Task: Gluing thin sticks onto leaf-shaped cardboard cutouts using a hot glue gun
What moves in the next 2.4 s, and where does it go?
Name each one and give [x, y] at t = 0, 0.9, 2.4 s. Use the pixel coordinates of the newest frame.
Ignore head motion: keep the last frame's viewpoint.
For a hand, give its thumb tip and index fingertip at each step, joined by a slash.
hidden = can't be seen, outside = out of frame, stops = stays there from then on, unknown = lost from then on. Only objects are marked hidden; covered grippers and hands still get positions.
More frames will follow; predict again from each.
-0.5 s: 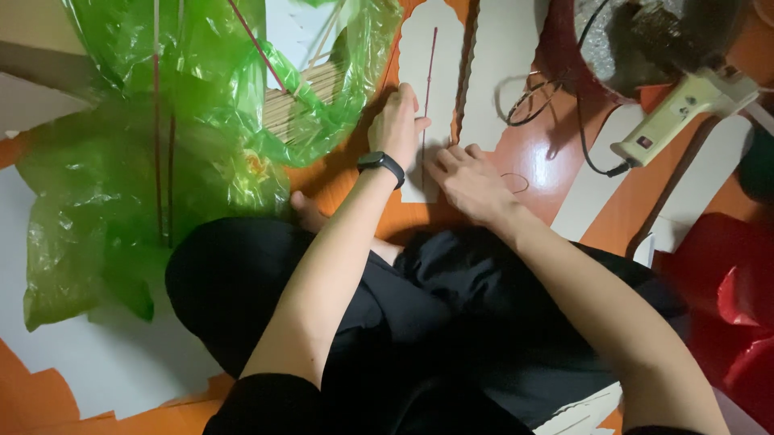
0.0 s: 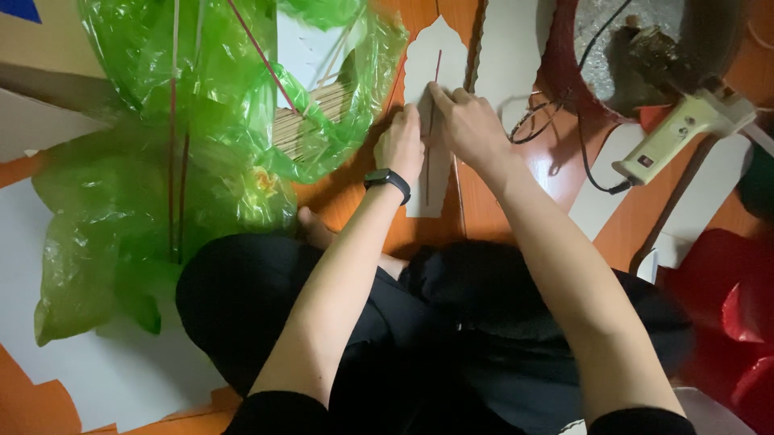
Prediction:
left hand: [418, 141]/[415, 124] [426, 142]/[416, 129] [414, 173]/[429, 136]
right hand: [454, 118]/[432, 86] [469, 98]/[437, 93] [450, 145]/[453, 141]

